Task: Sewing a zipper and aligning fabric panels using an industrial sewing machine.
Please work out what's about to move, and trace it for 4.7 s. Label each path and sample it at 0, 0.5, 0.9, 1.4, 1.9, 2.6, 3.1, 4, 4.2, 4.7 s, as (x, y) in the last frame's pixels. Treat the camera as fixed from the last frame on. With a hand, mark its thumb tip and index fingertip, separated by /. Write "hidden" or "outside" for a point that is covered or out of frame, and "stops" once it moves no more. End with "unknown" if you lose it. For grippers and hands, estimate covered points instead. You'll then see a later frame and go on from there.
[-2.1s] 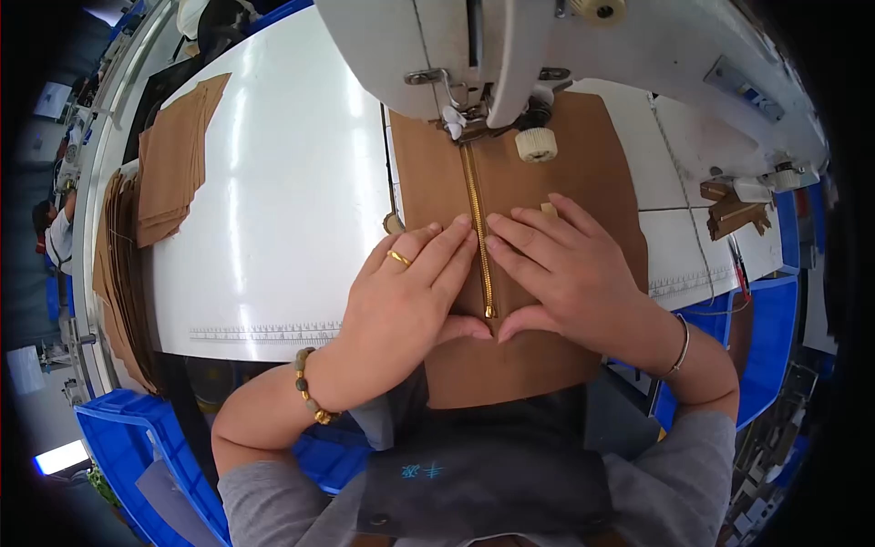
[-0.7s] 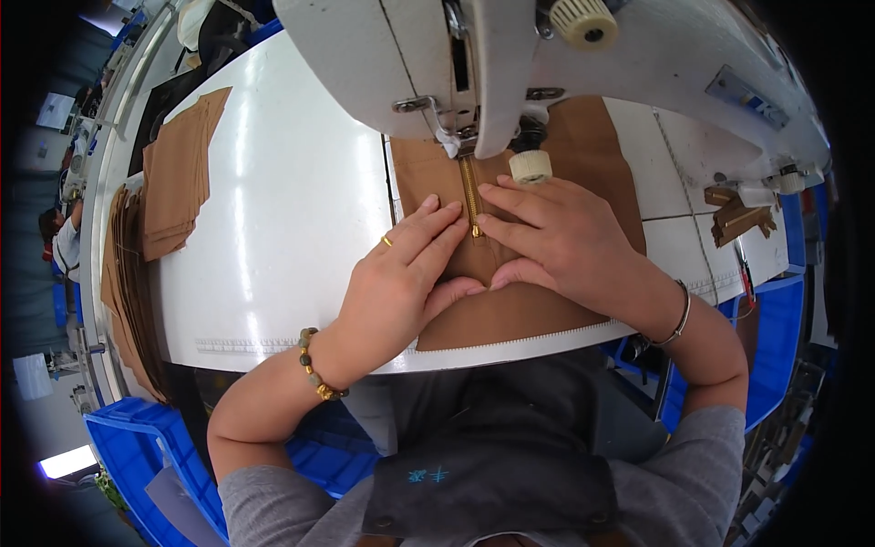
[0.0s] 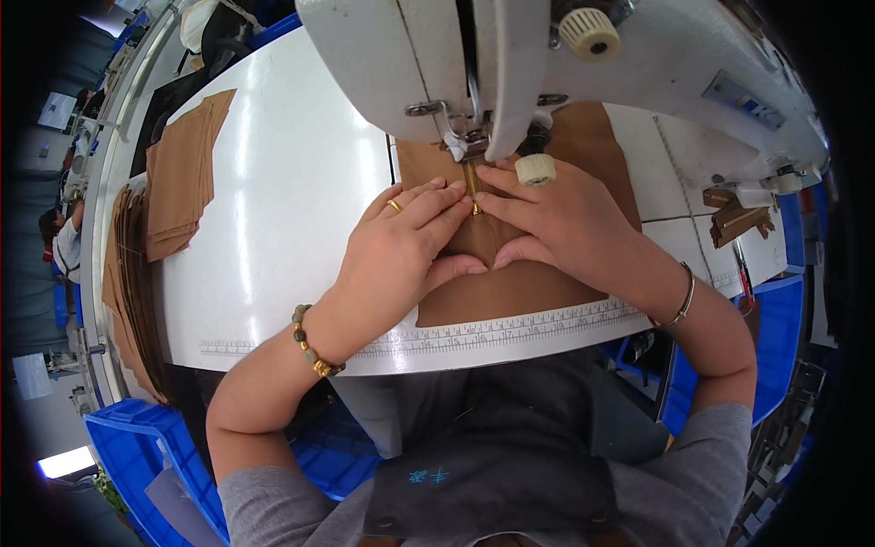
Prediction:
large brown fabric panel with sewn zipper: (513, 205) (509, 179) (508, 178) (507, 177) (503, 179) (503, 170) (504, 161) (529, 200) stops
left hand: (471, 270)/(467, 200) (473, 234)/(461, 176) (472, 229)/(460, 172) (474, 247)/(464, 184) (473, 258)/(463, 191) (476, 234)/(462, 169) (476, 231)/(460, 169) (480, 325)/(474, 303) (474, 358)/(472, 342) (488, 351)/(486, 325)
right hand: (504, 266)/(489, 206) (496, 237)/(489, 178) (497, 233)/(495, 179) (505, 203)/(496, 169) (498, 245)/(484, 185) (489, 230)/(491, 179) (490, 229)/(480, 165) (521, 264)/(520, 212) (527, 335)/(516, 276) (537, 317)/(530, 287)

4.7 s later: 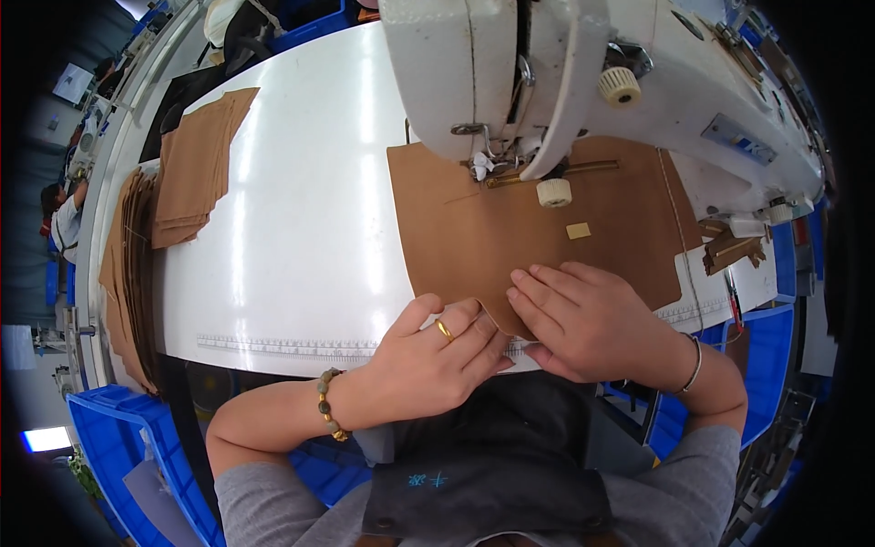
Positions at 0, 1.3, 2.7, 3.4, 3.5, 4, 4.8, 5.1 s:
large brown fabric panel with sewn zipper: (536, 227) (541, 245) (542, 242) (544, 238) (544, 237) (551, 219) (547, 213) (539, 244)
left hand: (488, 363)/(489, 337) (483, 296)/(466, 205) (487, 281)/(462, 191) (486, 281)/(464, 193) (487, 281)/(464, 193) (482, 262)/(469, 186) (495, 247)/(500, 211) (455, 327)/(480, 293)
right hand: (538, 333)/(533, 303) (505, 262)/(504, 209) (498, 244)/(506, 198) (565, 148)/(566, 149) (558, 169)/(576, 170) (431, 322)/(474, 197) (351, 339)/(352, 263) (614, 301)/(635, 250)

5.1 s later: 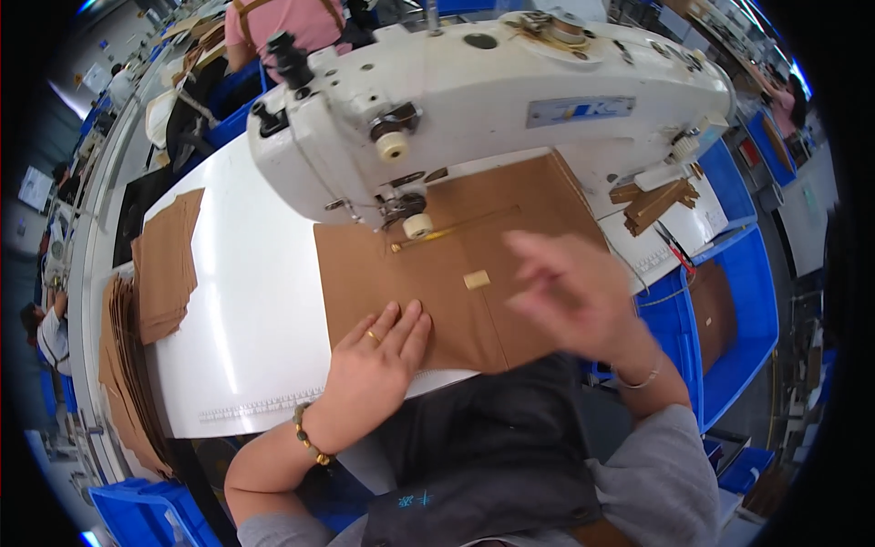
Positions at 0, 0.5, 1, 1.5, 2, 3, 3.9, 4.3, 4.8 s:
large brown fabric panel with sewn zipper: (458, 267) (478, 330) (475, 321) (482, 315) (487, 305) (484, 347) (469, 354) (481, 337) (729, 314)
red-handled thread snips: (675, 249) (695, 228) (471, 291) (435, 306) (407, 328) (423, 292) (647, 233) stops
left hand: (406, 356)/(418, 322) (417, 419)/(434, 388) (422, 408)/(440, 379) (436, 400)/(449, 366) (440, 392)/(452, 355) (436, 428)/(453, 403) (417, 428)/(427, 409) (404, 416)/(394, 395) (368, 382)/(351, 354)
right hand: (527, 292)/(525, 244) (698, 240)/(699, 225) (438, 293)/(430, 222) (419, 307)/(408, 194) (407, 308)/(391, 238) (443, 297)/(439, 287) (566, 251)/(572, 227) (573, 306)/(587, 288) (753, 341)/(750, 342)

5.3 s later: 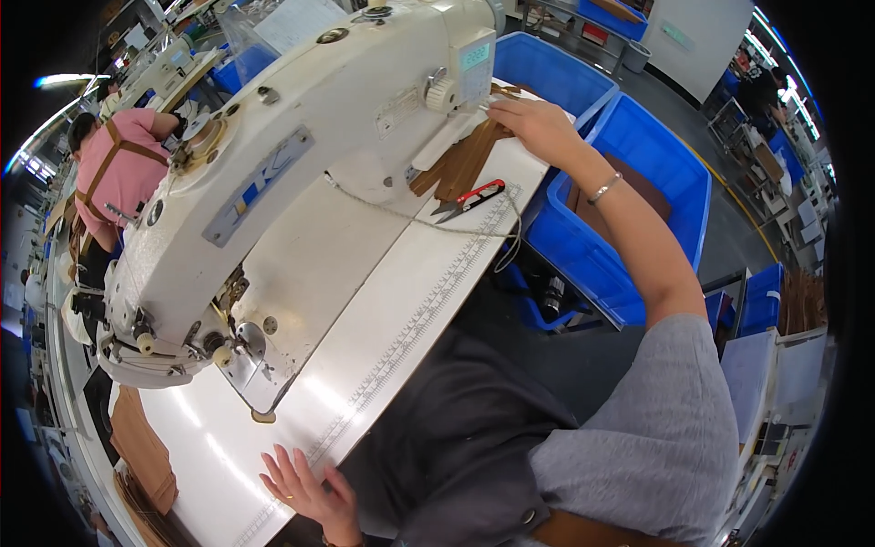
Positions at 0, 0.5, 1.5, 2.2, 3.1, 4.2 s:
brown zipper with gold teeth: hidden (509, 147) (338, 418) (337, 423) (366, 359) (340, 379)
small brown fabric piece: (142, 444) (142, 444) (142, 444) (138, 431) (324, 395) (319, 396)
left hand: (322, 466)/(292, 449) (335, 462)/(302, 434) (200, 375)/(184, 359) (138, 449)/(140, 447) (324, 425)/(288, 404) (292, 394)/(266, 365)
right hand: (512, 128)/(498, 115) (518, 127)/(493, 113) (321, 395)/(307, 398) (320, 393)/(310, 396) (319, 351)/(290, 359) (301, 354)/(271, 354)

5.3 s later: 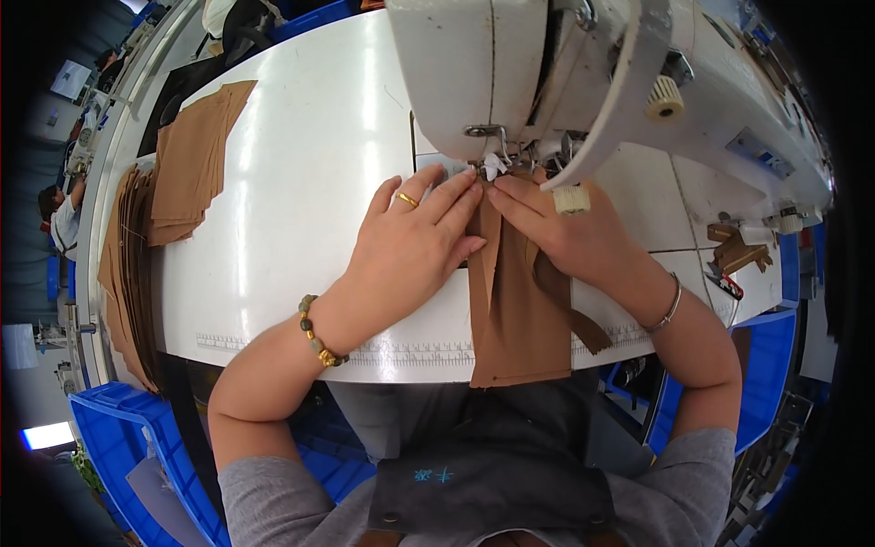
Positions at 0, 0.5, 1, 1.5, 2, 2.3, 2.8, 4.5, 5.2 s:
brown zipper with gold teeth: (550, 280) (554, 350) (542, 364) (529, 379) (510, 290) (505, 282) (503, 287) (503, 283) (510, 275)
left hand: (469, 242)/(475, 188) (457, 386)/(469, 368) (459, 364)/(479, 340) (485, 306)/(481, 208) (487, 315)/(469, 212) (484, 320)/(473, 212) (479, 314)/(474, 214) (476, 299)/(471, 211) (487, 288)/(484, 197)
right hand: (525, 216)/(496, 190) (527, 322)/(518, 307) (513, 382)/(506, 363) (532, 364)/(536, 349) (509, 264)/(497, 242) (513, 257)/(501, 236) (513, 264)/(500, 238) (508, 265)/(497, 207) (519, 254)/(506, 192)

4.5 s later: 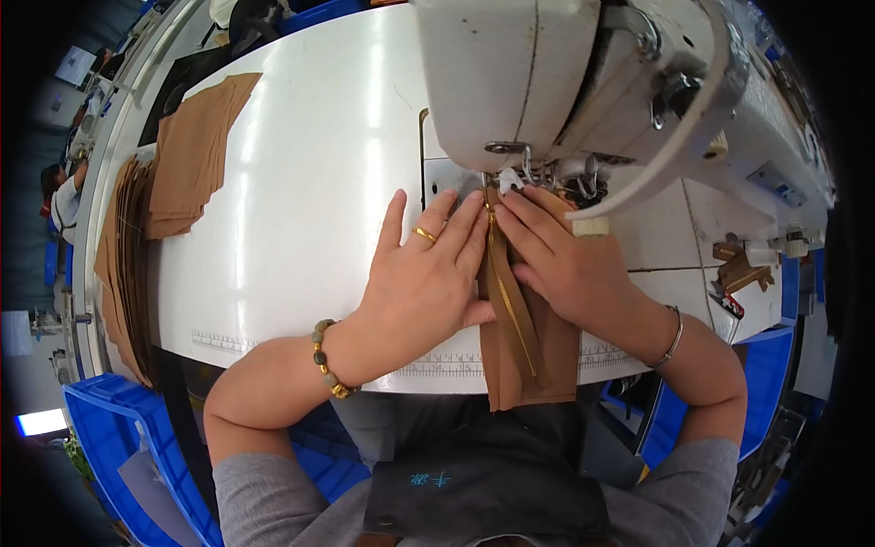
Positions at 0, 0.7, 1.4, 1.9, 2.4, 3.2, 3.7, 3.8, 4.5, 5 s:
small brown fabric piece: (533, 301) (536, 296) (542, 283) (542, 280) (542, 279) (541, 291) (541, 286) (543, 286) (544, 284) (538, 289)
large plain brown fabric panel: (112, 267) (112, 267) (112, 267) (112, 267) (112, 267) (112, 267) (112, 267) (112, 267) (109, 274) (89, 245)
left hand: (479, 308)/(479, 219) (491, 297)/(493, 206) (480, 302)/(514, 254) (476, 350)/(502, 307) (486, 366)/(505, 327) (490, 385)/(506, 335) (420, 381)/(422, 352) (286, 321)/(270, 293) (120, 287)/(120, 280) (80, 273)/(76, 255)
right hand: (513, 276)/(505, 216) (524, 264)/(515, 201) (531, 345)/(531, 315) (518, 394)/(508, 384) (516, 396)/(507, 386) (500, 293)/(496, 232) (517, 339)/(501, 232) (518, 336)/(502, 228) (521, 330)/(506, 224) (510, 327)/(504, 227)

